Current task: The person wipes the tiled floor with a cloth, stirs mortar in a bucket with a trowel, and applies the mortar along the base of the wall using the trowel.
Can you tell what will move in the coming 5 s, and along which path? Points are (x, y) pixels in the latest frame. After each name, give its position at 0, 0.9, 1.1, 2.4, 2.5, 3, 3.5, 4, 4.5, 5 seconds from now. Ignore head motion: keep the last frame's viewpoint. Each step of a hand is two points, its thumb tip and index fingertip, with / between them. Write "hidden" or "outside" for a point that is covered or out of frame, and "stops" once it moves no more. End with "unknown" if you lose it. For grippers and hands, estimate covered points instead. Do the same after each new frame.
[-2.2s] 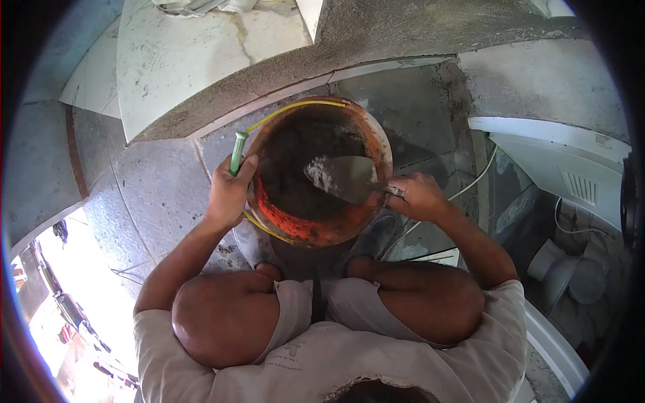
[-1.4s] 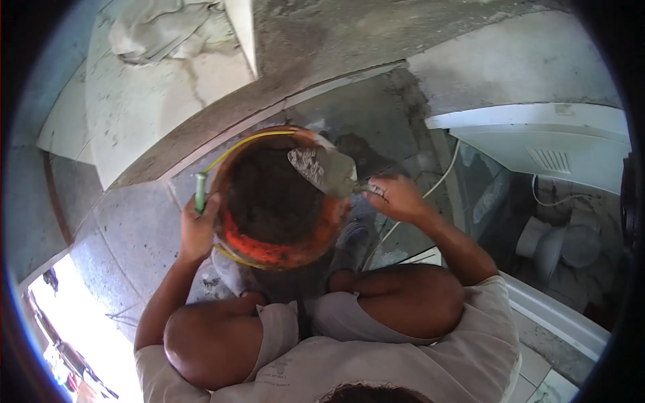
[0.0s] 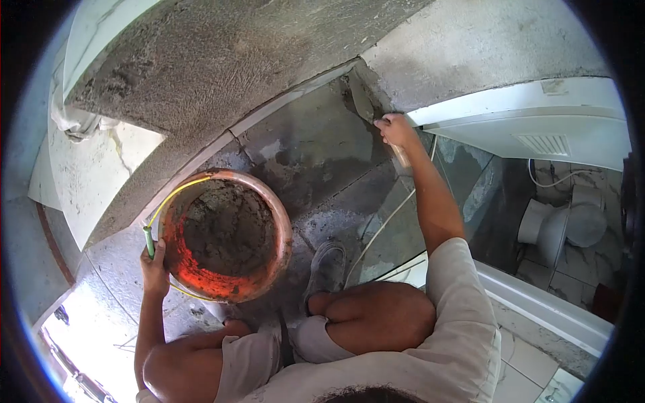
metal trowel with wooden handle: (371, 113) (383, 135) (346, 207) (272, 241) (281, 227) (327, 186) (340, 205) (384, 157) (384, 144) (390, 154)
left hand: (160, 240)/(163, 250) (161, 241)/(164, 249) (162, 239)/(165, 249) (191, 240)/(191, 249) (188, 240)/(188, 249) (164, 244)/(169, 250) (162, 248)/(165, 256) (163, 246)/(169, 247) stops
right hand: (375, 123)/(380, 129) (390, 159)/(399, 160) (370, 208)/(376, 211) (301, 249)/(308, 240) (308, 240)/(313, 230) (351, 209)/(359, 206) (366, 204)/(365, 206) (398, 172)/(403, 178) (393, 158)/(397, 162) (396, 178)/(404, 178)

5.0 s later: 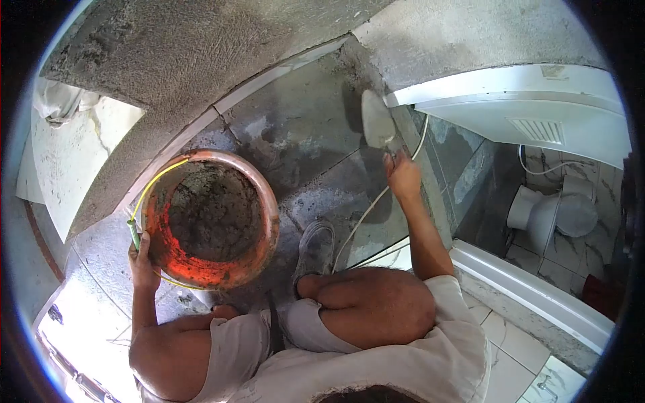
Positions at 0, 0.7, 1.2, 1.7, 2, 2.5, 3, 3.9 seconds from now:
orange bucket with yellow handle: (210, 220) (210, 220) (209, 220) (209, 220) (210, 220) (209, 220) (209, 220) (222, 227)
metal trowel with wooden handle: (381, 131) (363, 112) (366, 121) (360, 111) (373, 109) (392, 115) (348, 100) (251, 195)
left hand: (146, 234)/(152, 232) (146, 233)/(152, 235) (144, 234)/(150, 236) (146, 235)/(153, 236) (146, 234)/(151, 237) (145, 234)/(150, 241) (145, 234)/(150, 239) (179, 229)/(180, 238)
right hand: (387, 155)/(395, 156) (379, 128)/(385, 128) (367, 151)/(372, 146) (367, 120)/(375, 125) (378, 121)/(387, 126) (393, 141)/(404, 142) (350, 120)/(353, 124) (287, 210)/(289, 199)

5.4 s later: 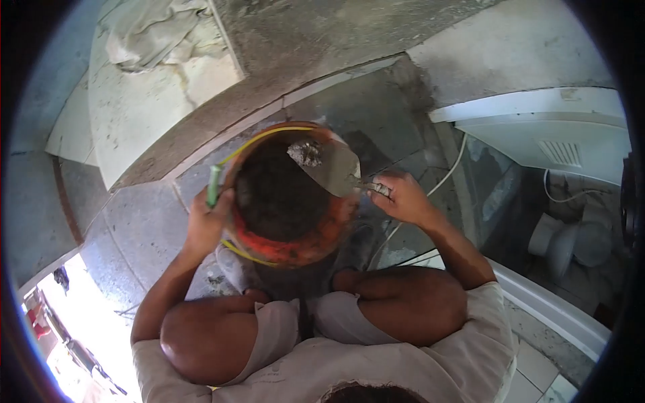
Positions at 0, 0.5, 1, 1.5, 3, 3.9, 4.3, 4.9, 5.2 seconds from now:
orange bucket with yellow handle: (288, 194) (268, 197) stops
metal trowel with wooden handle: (341, 175) (384, 154) (407, 119) (396, 100) (386, 167) (414, 116) (397, 114) (421, 110) (431, 113)
left hand: (230, 193)/(228, 203) (199, 194)/(199, 205) (200, 191)/(199, 202) (200, 196)/(197, 203) (203, 194)/(202, 199) (205, 195)/(208, 192) stops
right hand: (375, 194)/(378, 187) (410, 167)/(417, 164) (417, 130)/(425, 136) (400, 109)/(405, 117) (409, 182)/(413, 181) (407, 138)/(415, 134) (407, 129)/(408, 132) (430, 126)/(432, 130) (438, 133)/(442, 135)

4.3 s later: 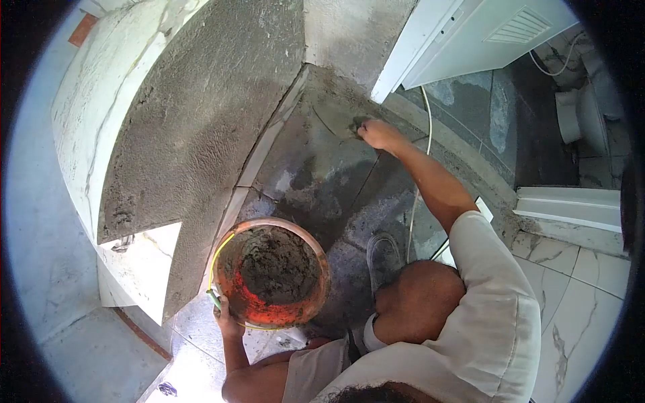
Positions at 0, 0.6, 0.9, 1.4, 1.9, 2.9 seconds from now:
metal trowel with wooden handle: (342, 123) (357, 104) (364, 102) (347, 206) (339, 188) (387, 115)
right hand: (359, 130)/(364, 129) (374, 113)/(381, 113) (384, 117)/(391, 113) (374, 191)/(376, 190) (383, 203)/(386, 190) (400, 124)/(409, 122)

